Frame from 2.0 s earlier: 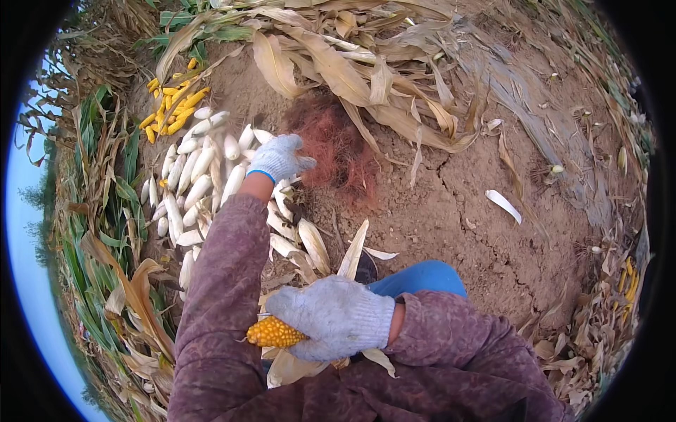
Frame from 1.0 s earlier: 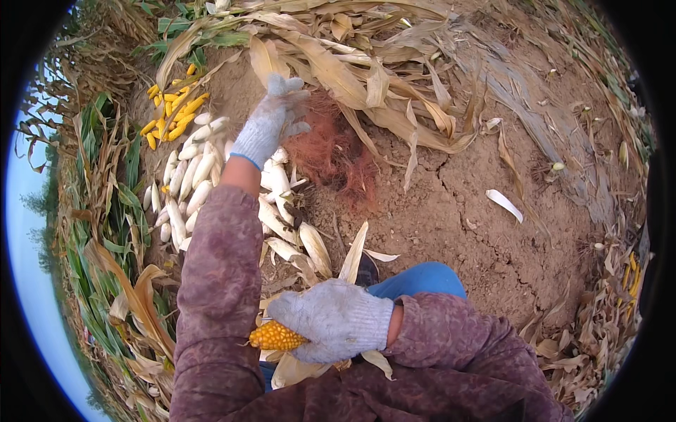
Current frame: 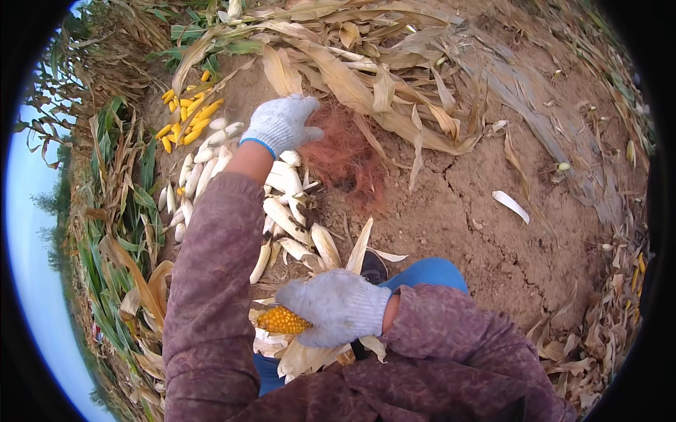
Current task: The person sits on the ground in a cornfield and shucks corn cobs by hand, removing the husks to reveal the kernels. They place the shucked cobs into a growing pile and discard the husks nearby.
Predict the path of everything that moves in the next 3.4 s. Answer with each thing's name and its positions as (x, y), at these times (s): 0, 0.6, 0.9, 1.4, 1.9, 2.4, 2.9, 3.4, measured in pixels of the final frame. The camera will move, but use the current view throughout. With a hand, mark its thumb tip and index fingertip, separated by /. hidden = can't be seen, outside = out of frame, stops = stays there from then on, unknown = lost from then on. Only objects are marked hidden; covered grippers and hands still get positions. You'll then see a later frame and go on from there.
large yellow corn cob: (296, 321) (296, 324) (295, 315) (291, 301) (275, 250) (228, 303) (197, 301) (192, 329)
bunch of dry corn husk: (306, 353) (310, 356) (304, 349) (305, 343) (295, 310) (267, 350) (237, 330) (241, 369)
left hand: (323, 122)/(312, 97) (316, 108)/(307, 101) (297, 152)/(289, 134) (270, 87)/(261, 83) (270, 272)/(262, 234) (257, 338)/(230, 314) (226, 360)/(215, 346) (216, 355)/(199, 350)
right hand: (301, 333)/(290, 304) (301, 334)/(294, 308) (299, 329)/(291, 297) (295, 316)/(283, 284) (259, 265)/(259, 222) (213, 322)/(214, 284) (184, 272)/(183, 261) (187, 341)/(196, 320)

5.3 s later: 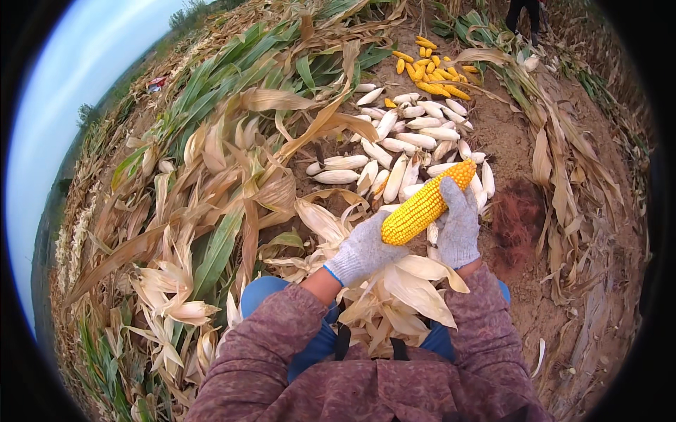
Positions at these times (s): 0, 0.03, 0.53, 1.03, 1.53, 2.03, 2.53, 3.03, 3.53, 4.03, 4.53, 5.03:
large yellow corn cob: (427, 204) (427, 203) (417, 192) (418, 197) (411, 198) (413, 199) (415, 203) (412, 211) (426, 208) (434, 212) (440, 204) (439, 210)
bunch of dry corn husk: (407, 283) (407, 282) (398, 281) (406, 293) (396, 293) (401, 304) (391, 310) (397, 312) stops
left hand: (406, 250)/(394, 223) (406, 249)/(394, 225) (411, 241)/(393, 197) (411, 263)/(411, 238) (412, 257)/(408, 236) (414, 264)/(415, 248) (409, 267)/(406, 256) (405, 274)/(401, 262) (412, 265)/(400, 253) (414, 249)/(400, 248) (413, 252)/(400, 254) (414, 271)/(411, 264)
right hand: (446, 183)/(444, 174) (447, 182)/(444, 174) (412, 197)/(409, 185) (420, 191)/(413, 183) (407, 192)/(400, 185) (408, 196)/(403, 192) (415, 198)/(403, 195) (406, 204)/(392, 207) (432, 187)/(417, 193) (456, 187)/(434, 193) (459, 183)/(437, 186) (470, 184)/(435, 181)

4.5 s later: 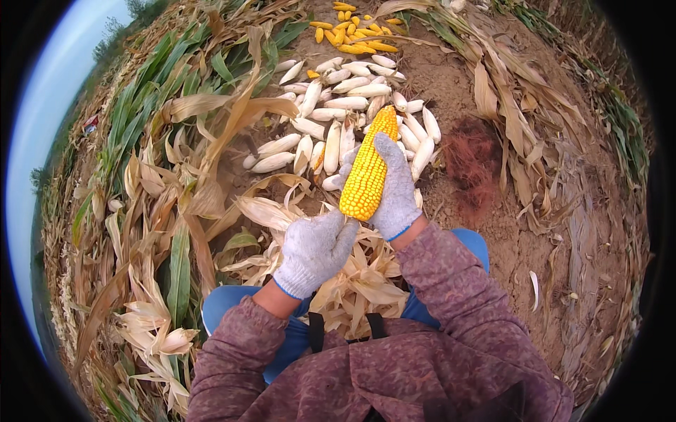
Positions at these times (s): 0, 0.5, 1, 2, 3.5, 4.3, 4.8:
large yellow corn cob: (369, 165) (363, 174) (392, 160) (331, 187) (345, 238) (337, 242) (315, 172)
left hand: (352, 224)/(340, 230) (355, 246)/(349, 240) (376, 262)/(370, 241) (334, 222)/(337, 202) unknown
right hand: (384, 137)/(362, 147) (394, 135)/(352, 143) (406, 127)/(391, 136) (337, 185)/(325, 183) (325, 223)/(326, 234) (323, 235)/(321, 243) (329, 174)/(322, 173)

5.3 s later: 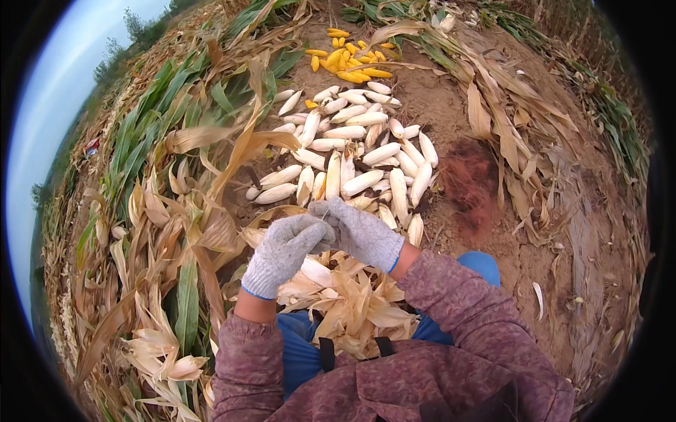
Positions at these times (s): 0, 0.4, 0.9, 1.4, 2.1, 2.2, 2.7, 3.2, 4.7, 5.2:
corn ear with pale husk: (415, 230) (415, 230) (415, 230) (415, 230) (412, 227) (411, 226) (366, 210) (303, 231) (323, 240) (334, 245)
left hand: (319, 226)/(328, 233) (330, 232)/(333, 237) (301, 220)/(307, 218) (303, 227)/(306, 220) (327, 229)/(326, 221) (330, 229)/(328, 222) (323, 222)/(313, 199) (331, 226)/(312, 212) (314, 226)/(324, 219) (326, 229)/(333, 224)
right hand: (329, 204)/(313, 212) (344, 207)/(329, 215) (355, 258)/(353, 264) (426, 238)/(431, 240) (406, 250)/(411, 251) (402, 251)/(405, 249) (385, 226)/(390, 210) (376, 181)/(380, 162) (367, 216)/(366, 209) (360, 238)/(358, 230)

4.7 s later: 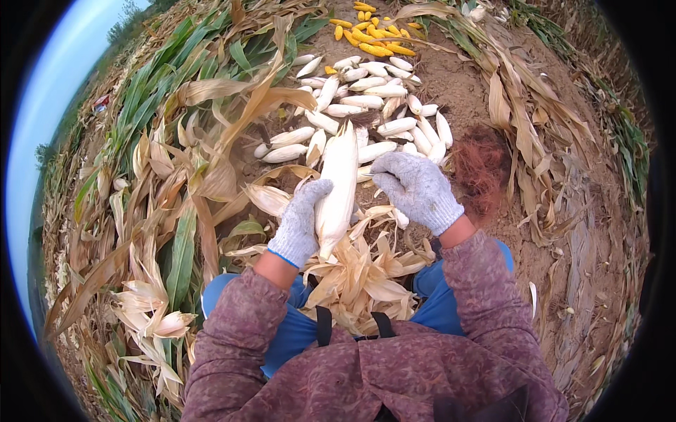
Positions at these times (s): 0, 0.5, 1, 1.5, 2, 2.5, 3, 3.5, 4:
corn ear with pale husk: (336, 190) (343, 197) (352, 201) (336, 197) (368, 222) (326, 169) (321, 187) (320, 183) (324, 179)
dark brown corn silk tuft: hidden hidden (373, 125) (377, 133) (381, 142) (296, 106) (266, 132) (252, 140) (256, 133)
left hand: (324, 182)/(334, 178) (336, 187)/(343, 184) (346, 196)/(361, 196) (321, 177)/(339, 178) (361, 210)/(368, 209) (325, 170)/(329, 164) (282, 140)/(303, 139) (267, 142)/(290, 134) (272, 133)/(294, 126)
right hand: (381, 177)/(380, 170) (371, 198)/(370, 190) (410, 157)/(412, 152) (369, 211)/(368, 203) (406, 153)/(410, 143) (342, 219)/(350, 184) (336, 240)/(336, 201) (337, 235)/(341, 193) (339, 231)/(347, 187)

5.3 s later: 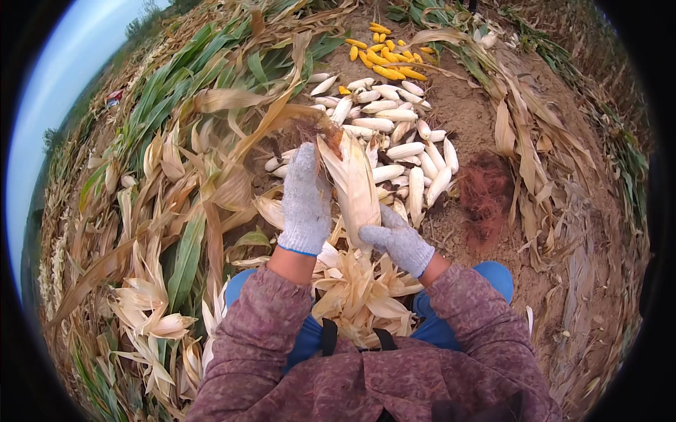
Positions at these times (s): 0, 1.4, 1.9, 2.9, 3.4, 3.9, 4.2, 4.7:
corn ear with pale husk: (352, 186) (356, 198) (340, 179) (393, 175) (396, 187) (370, 207) (370, 205) (365, 182)
dark brown corn silk tuft: (296, 129) (290, 148) (277, 166) (283, 162) (247, 158) (342, 178) (345, 174) (317, 166)
left hand: (307, 147)/(319, 137) (318, 160)/(316, 151) (298, 151)/(316, 159) (288, 147)/(307, 151) (262, 145)/(275, 147) (364, 183)/(360, 174) (355, 175)/(352, 168) (330, 161)/(330, 154)
right hand: (360, 233)/(355, 205) (372, 243)/(373, 197) (375, 198)/(389, 176) (407, 165)/(408, 174) (385, 190)/(401, 171) (360, 224)/(367, 194) (360, 222)/(369, 189) (367, 195)/(386, 169)

